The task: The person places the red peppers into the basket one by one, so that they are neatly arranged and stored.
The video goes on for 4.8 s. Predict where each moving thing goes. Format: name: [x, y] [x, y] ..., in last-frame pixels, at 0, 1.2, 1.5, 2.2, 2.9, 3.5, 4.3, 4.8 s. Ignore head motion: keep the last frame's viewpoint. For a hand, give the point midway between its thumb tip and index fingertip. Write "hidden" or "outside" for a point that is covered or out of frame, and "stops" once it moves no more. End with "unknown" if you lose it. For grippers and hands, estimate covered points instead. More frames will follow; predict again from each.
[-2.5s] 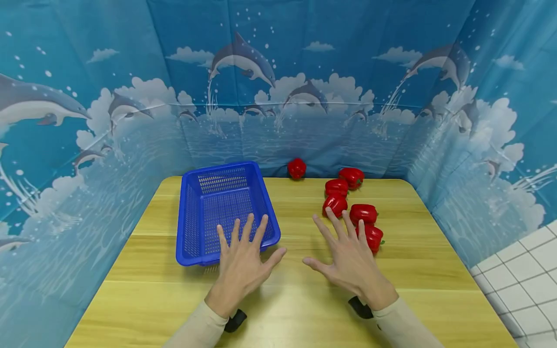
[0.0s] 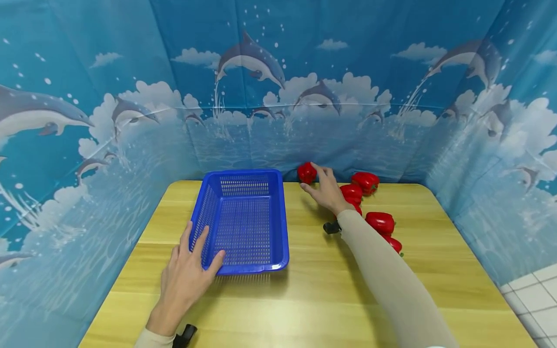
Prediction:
blue plastic basket: [242, 220] [242, 220] [242, 220] [245, 220] [268, 234] [282, 243] stops
red bell pepper: [306, 173] [308, 172] [305, 175] [307, 174] [320, 171] [308, 177] [270, 192] [264, 202]
left hand: [224, 238] [227, 239] [228, 238] [229, 236] [253, 249] [262, 248] stops
right hand: [315, 173] [315, 172] [312, 173] [315, 172] [325, 170] [313, 175] [279, 189] [271, 200]

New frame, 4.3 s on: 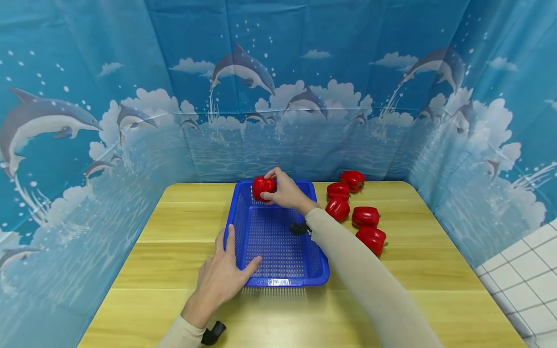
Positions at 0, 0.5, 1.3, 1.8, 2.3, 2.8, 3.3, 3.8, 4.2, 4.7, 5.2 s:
red bell pepper: [264, 189] [258, 198] [252, 202] stops
right hand: [272, 187] [265, 198] [263, 204] [264, 194] [270, 192] [295, 199] [322, 210] [347, 219] [362, 226] [369, 234] [371, 238]

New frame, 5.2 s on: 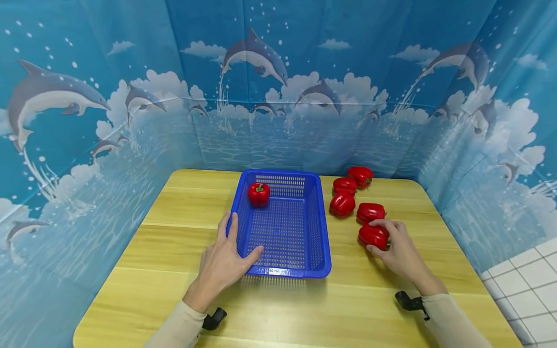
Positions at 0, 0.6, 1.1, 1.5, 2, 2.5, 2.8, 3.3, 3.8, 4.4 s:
red bell pepper: [373, 236] [372, 236] [372, 236] [372, 236] [369, 234] [361, 229] [357, 226] [350, 219] [345, 212] [335, 201]
right hand: [378, 237] [378, 237] [379, 237] [377, 236] [374, 234] [367, 228] [364, 223] [356, 216] [350, 207] [342, 198]

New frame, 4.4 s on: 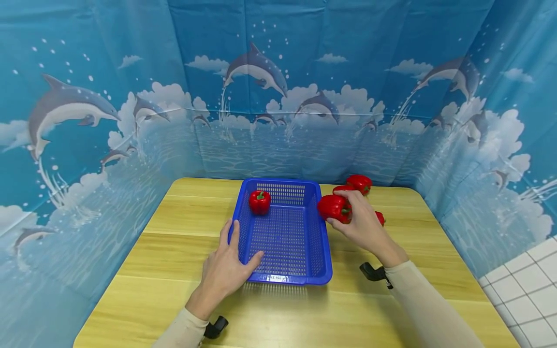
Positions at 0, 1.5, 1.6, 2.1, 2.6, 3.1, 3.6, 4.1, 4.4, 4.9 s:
red bell pepper: [334, 209] [300, 192] [298, 192] [293, 190] [285, 195] [281, 201] stops
right hand: [341, 206] [308, 189] [306, 190] [299, 189] [289, 195] [286, 202] [287, 199] [292, 198] [299, 199] [324, 198]

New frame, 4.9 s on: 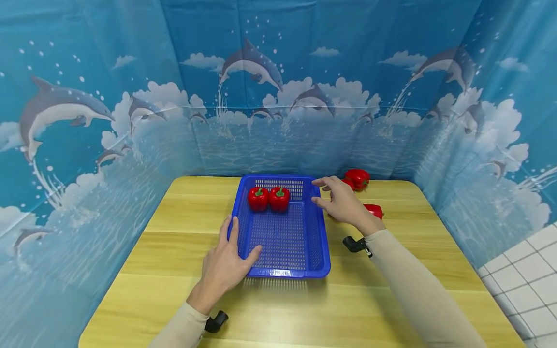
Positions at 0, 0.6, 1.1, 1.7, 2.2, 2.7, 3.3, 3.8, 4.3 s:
right hand: [321, 191] [355, 195] [364, 198] [370, 203] [376, 207] [379, 209] stops

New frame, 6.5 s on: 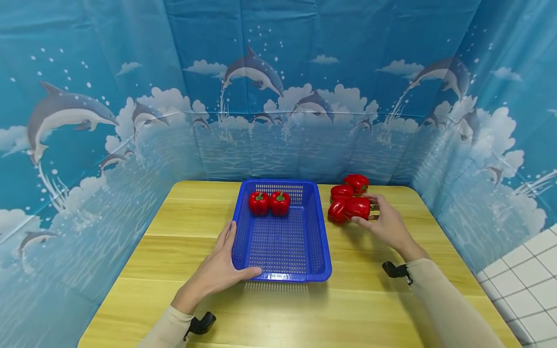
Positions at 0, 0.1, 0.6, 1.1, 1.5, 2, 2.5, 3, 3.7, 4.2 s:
red bell pepper: [357, 208] [354, 207] [343, 202] [331, 203] [324, 202] [318, 202] [312, 200] [306, 195] [292, 193] [282, 194]
right hand: [366, 205] [364, 204] [352, 201] [339, 200] [332, 199] [327, 200] [321, 198] [313, 192] [297, 191] [286, 193]

